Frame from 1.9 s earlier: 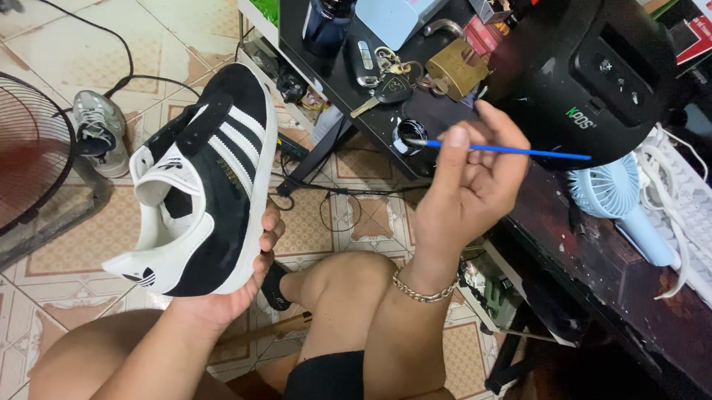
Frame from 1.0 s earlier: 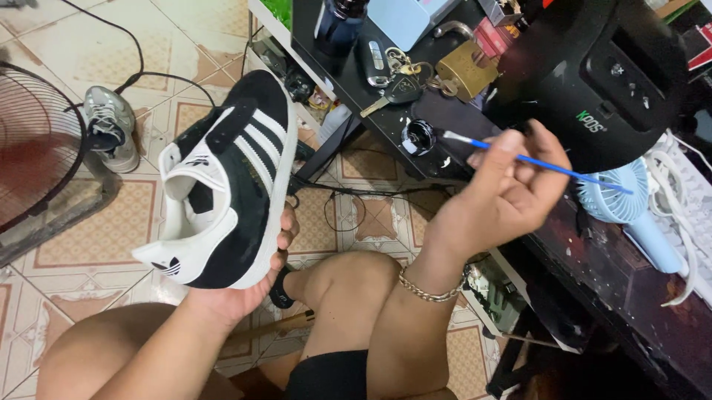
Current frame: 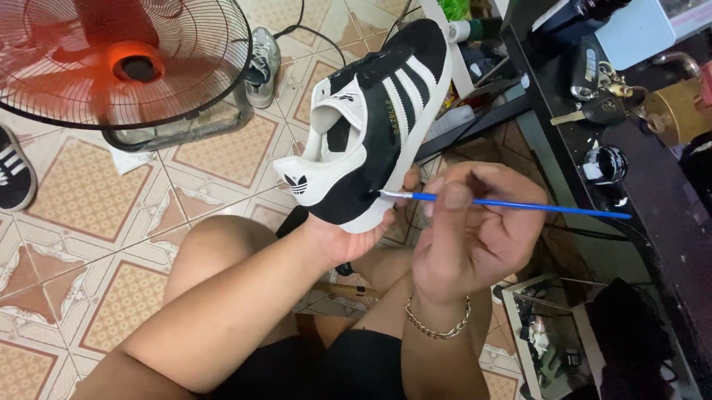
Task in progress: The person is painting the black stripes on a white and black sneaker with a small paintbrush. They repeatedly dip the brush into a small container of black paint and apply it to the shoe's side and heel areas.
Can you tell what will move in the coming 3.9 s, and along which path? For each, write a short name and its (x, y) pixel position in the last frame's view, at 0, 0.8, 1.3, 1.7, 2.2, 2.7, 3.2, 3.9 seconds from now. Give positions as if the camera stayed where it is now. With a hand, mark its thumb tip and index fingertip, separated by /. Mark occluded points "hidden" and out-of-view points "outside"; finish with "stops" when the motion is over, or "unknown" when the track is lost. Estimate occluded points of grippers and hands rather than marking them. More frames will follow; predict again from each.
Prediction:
black and white Gazelle sneaker: (373, 129) (375, 131) (344, 137) stops
blue paintbrush: (501, 204) (511, 236) outside (683, 232) (648, 205) (682, 196) (704, 197) (649, 188)
small round black paint container: (605, 164) (605, 164) (605, 164) (605, 164) (592, 163) (626, 154) (637, 159) (593, 156)
left hand: (361, 147)/(403, 151) (365, 148)/(407, 152) (351, 157)/(393, 161) stops
right hand: (455, 187)/(482, 177) (454, 204)/(493, 197) outside (652, 195)/(673, 195) (596, 188)/(611, 182) (629, 181)/(645, 176) (637, 185)/(660, 181) (595, 184)/(613, 170)

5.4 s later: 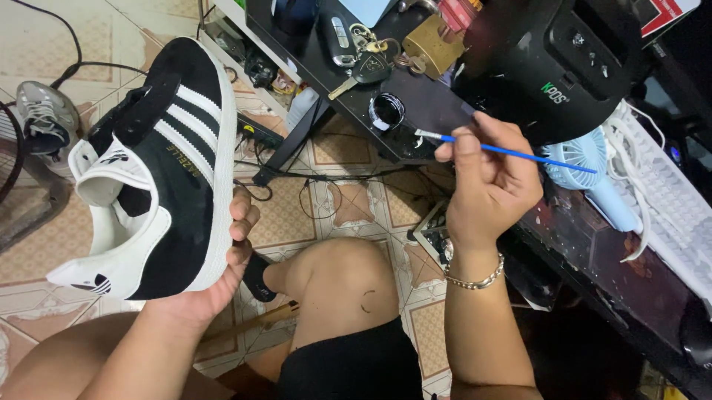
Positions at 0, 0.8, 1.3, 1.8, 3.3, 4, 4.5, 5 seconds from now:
black and white Gazelle sneaker: (161, 178) (168, 178) (182, 177) (174, 165) (165, 156) (134, 176) (131, 183) (140, 183)
blue paintbrush: (503, 151) (489, 146) (490, 135) (336, 173) (298, 268) (347, 230) (494, 156) (480, 150)
left hand: (176, 197)/(233, 185) (182, 199)/(238, 187) (196, 196)/(251, 187) (187, 186)/(238, 186) (180, 188)/(230, 184) (171, 195)/(217, 188) (174, 199)/(207, 221) (173, 196)/(219, 210)
right hand: (468, 136)/(480, 119) (451, 135)/(458, 119) (472, 126)/(475, 105) (329, 157)/(337, 129) (218, 258)/(239, 240) (290, 217)/(288, 223) (472, 131)/(490, 126) (458, 129)/(476, 121)

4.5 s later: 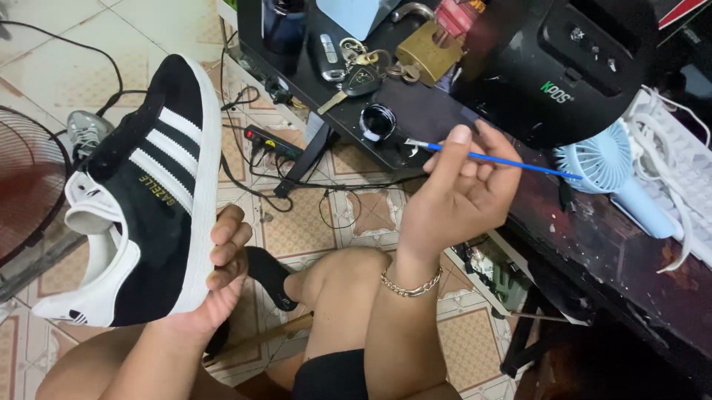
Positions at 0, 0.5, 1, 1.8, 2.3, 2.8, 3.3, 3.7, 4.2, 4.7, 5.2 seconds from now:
black and white Gazelle sneaker: (147, 200) (154, 200) (163, 201) (171, 201) (178, 200) (206, 176) (198, 176) stops
blue paintbrush: (489, 158) (474, 152) (466, 122) (462, 114) (471, 123) (300, 237) (282, 249) (283, 251) (290, 261) (301, 248) (291, 290)
left hand: (184, 213)/(215, 233) (184, 210)/(226, 222) (189, 214)/(232, 221) (185, 215)/(246, 206) (191, 215)/(247, 204) (212, 201)/(252, 190) (193, 198)/(240, 186) (195, 196)/(244, 185) (193, 198)/(244, 184) (192, 196)/(241, 181) (201, 198)/(242, 190)
right hand: (464, 134)/(483, 127) (449, 132)/(468, 123) (432, 104)/(453, 89) (427, 96)/(446, 82) (450, 99)/(472, 93) (268, 220)/(311, 188) (250, 233)/(278, 225) (249, 232)/(278, 224) (251, 241)/(284, 230) (263, 226)/(293, 226) (243, 266)/(266, 256)

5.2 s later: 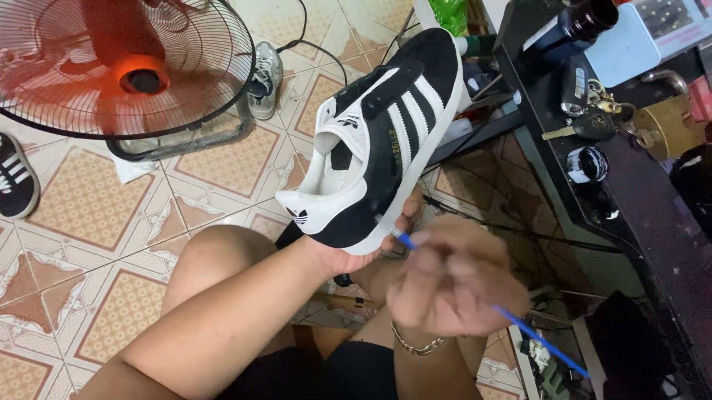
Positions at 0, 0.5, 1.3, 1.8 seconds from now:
black and white Gazelle sneaker: (376, 144) (371, 145) (368, 144) (338, 124)
blue paintbrush: (485, 299) (471, 298) (495, 282) outside
left hand: (363, 167)/(403, 177) (368, 168)/(404, 183) (365, 169)/(404, 181) (344, 146)/(392, 148)
right hand: (434, 253)/(470, 256) (421, 255)/(456, 254) (449, 259)/(492, 245) outside

